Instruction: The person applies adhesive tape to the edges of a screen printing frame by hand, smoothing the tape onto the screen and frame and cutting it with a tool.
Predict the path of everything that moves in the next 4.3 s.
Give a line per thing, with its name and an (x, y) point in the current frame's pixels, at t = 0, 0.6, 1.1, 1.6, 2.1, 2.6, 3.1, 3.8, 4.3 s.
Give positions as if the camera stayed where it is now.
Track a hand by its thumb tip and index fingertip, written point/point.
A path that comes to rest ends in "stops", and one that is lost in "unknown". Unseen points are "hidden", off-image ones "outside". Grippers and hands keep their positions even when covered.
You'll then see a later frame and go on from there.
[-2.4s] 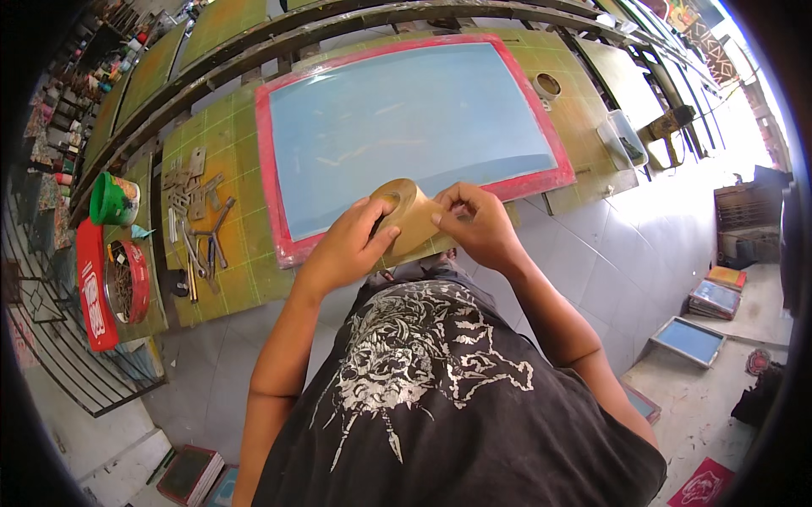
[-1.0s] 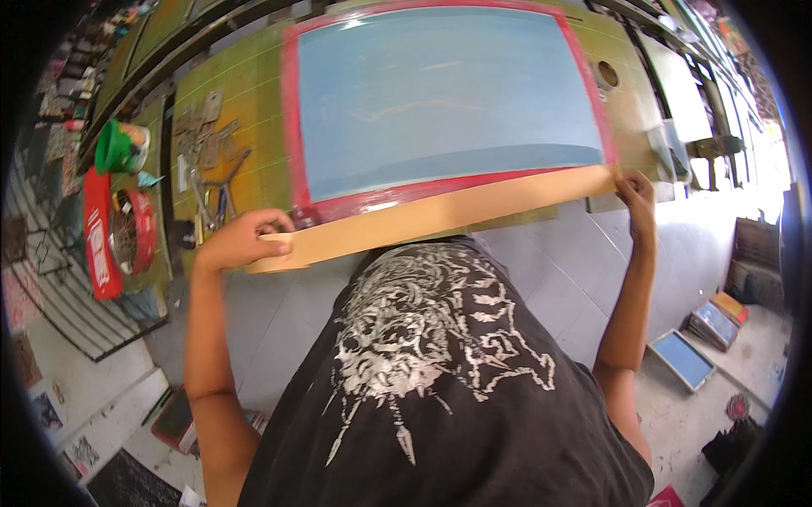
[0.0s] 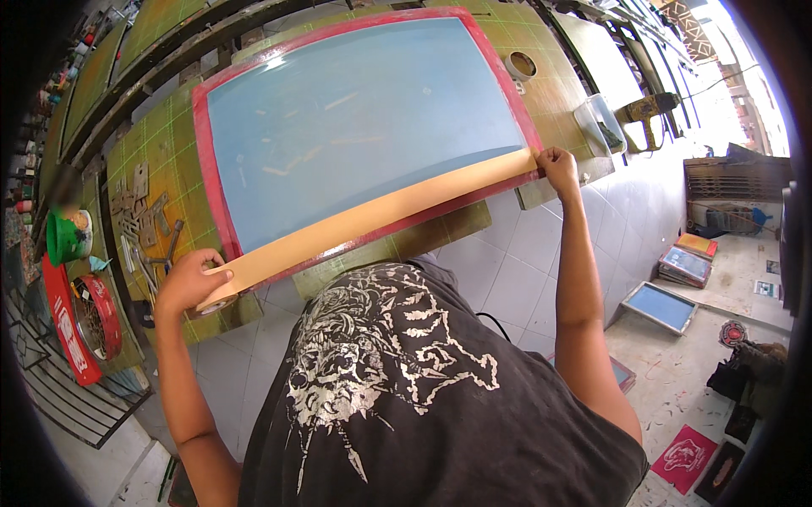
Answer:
tan adhesive tape roll: (213, 289) (215, 284) (216, 282) (217, 282) (219, 279) (219, 278) (224, 274) (230, 274) (231, 271)
left hand: (229, 276)/(219, 271) (231, 270)/(221, 266) (232, 267)/(222, 263) (231, 266)/(221, 261) stops
right hand: (536, 154)/(539, 161) (536, 156)/(539, 161) (534, 152)/(541, 161) (534, 155)/(550, 155) (538, 154)/(548, 147) (525, 165)/(536, 145) (512, 177)/(533, 142) (522, 165)/(532, 138) (531, 155)/(539, 133)

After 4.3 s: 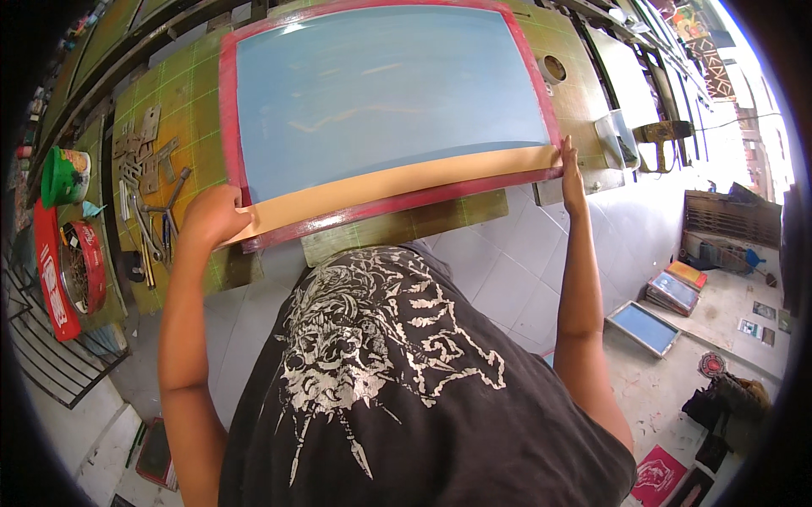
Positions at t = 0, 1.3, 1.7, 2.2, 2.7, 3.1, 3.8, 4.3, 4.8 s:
right hand: (551, 156)/(561, 137) (527, 121)/(542, 107) (491, 131)/(513, 103) unknown

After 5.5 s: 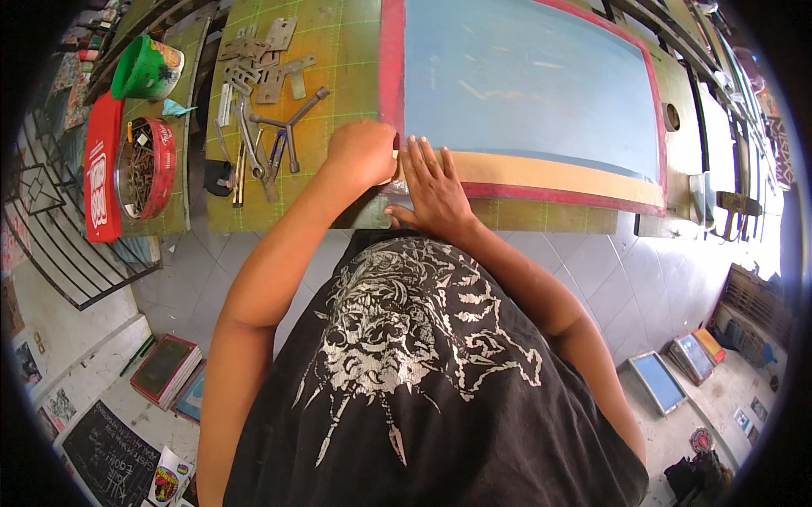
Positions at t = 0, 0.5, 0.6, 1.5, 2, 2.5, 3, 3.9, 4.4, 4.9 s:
tan adhesive tape roll: (374, 167) (347, 147) (349, 144) (315, 218) (322, 213) (377, 195) (633, 212) (658, 182) (699, 183) (684, 176)
left hand: (386, 159)/(381, 151) (394, 161)/(388, 161) (395, 160)/(390, 160) (321, 206)/(314, 193) (319, 201)/(314, 188) (363, 178)/(357, 167) (606, 204)/(602, 185) (624, 176)/(618, 144) (675, 183)/(669, 147) (447, 164)/(416, 142)
right hand: (386, 209)/(407, 149) (386, 209)/(409, 152) (387, 209)/(409, 153) (386, 199)/(414, 144) (501, 187)/(532, 149) (636, 200)/(658, 190) (631, 223)/(631, 167) (624, 219)/(646, 155) (672, 195)/(684, 188) (670, 183)/(680, 170)

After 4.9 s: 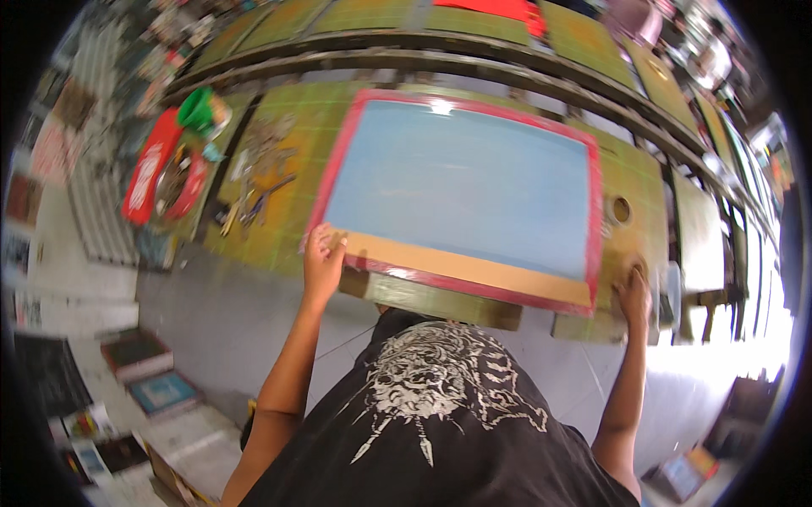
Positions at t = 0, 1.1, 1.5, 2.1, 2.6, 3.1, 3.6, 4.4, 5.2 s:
red screen printing frame with blue mesh: (463, 196) (455, 173) (504, 15) (397, 7) (438, 105) (434, 193) (428, 222) (449, 220) (450, 201)
left hand: (348, 241)/(333, 222) (274, 181)/(279, 197) (90, 82)/(155, 37) (182, 74)/(223, 75) outside/(282, 6) (371, 78)/(352, 89) (382, 79)/(368, 94) (415, 92)/(405, 101) (154, 199)/(170, 182)
right hand: (620, 283)/(635, 267) (623, 239)/(604, 236) (616, 188)/(594, 163) (663, 175)/(673, 144) (567, 231)/(543, 199) (479, 332)/(452, 309) (428, 323)/(416, 313) (431, 311)/(419, 308) (456, 295)/(442, 292)

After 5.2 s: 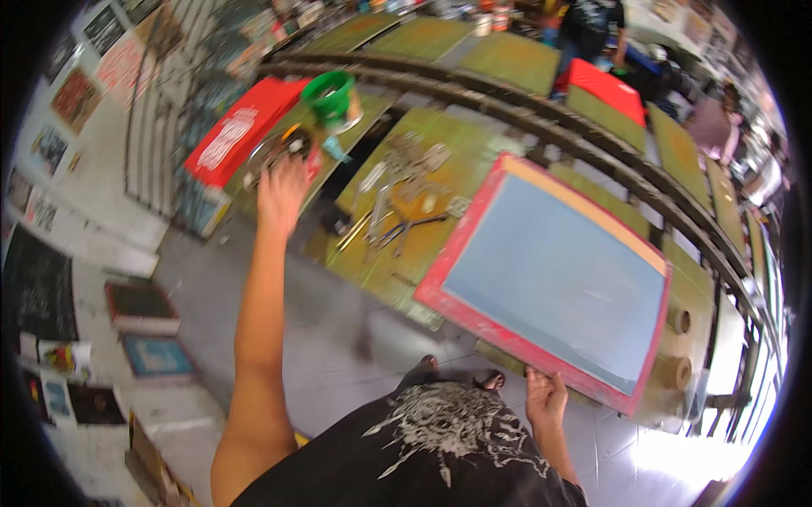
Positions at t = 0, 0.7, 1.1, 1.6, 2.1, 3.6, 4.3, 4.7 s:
tan adhesive tape roll: (675, 373) (675, 373) (675, 373) (675, 373) (686, 361) (543, 364) (501, 370) (489, 352)
left hand: (260, 175)/(284, 164) (466, 322)/(476, 325) (533, 357)/(538, 356) (557, 372)/(561, 367) (556, 382)/(556, 373) (538, 386)/(533, 364) (502, 385)/(494, 363) (500, 368)/(488, 348)
right hand: (559, 370)/(546, 364) (663, 382)/(661, 376) (671, 411)/(680, 406) (672, 396)/(679, 390) (674, 364)/(680, 361) (560, 366)/(565, 345) (565, 390)/(574, 383) (620, 402)/(627, 395)

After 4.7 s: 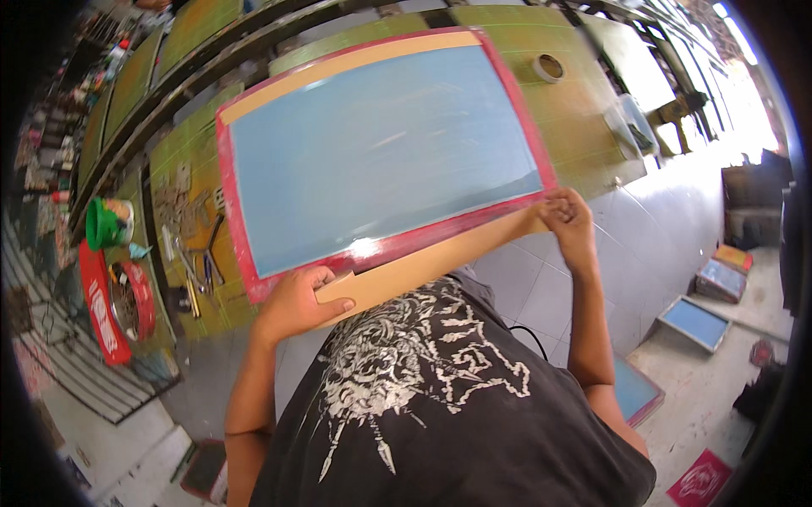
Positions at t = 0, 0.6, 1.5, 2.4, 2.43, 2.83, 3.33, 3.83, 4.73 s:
tan adhesive tape roll: (330, 298) (240, 324) (251, 289) (258, 281) (258, 280) (257, 281) (259, 279) (260, 278) (224, 296)
left hand: (349, 305)/(330, 292) (257, 321)/(249, 311) (267, 281)/(250, 275) (272, 274)/(254, 268) (271, 274)/(254, 267) (270, 273)/(254, 267) (271, 273)/(255, 265) (274, 271)/(257, 264) (240, 289)/(231, 284)
right hand: (536, 213)/(541, 199) (545, 210)/(547, 201) (543, 184)/(549, 176) (542, 182)/(550, 174) (542, 182)/(549, 174) (540, 187)/(544, 181) (516, 209)/(540, 171) (429, 239)/(458, 185) (398, 249)/(425, 190)

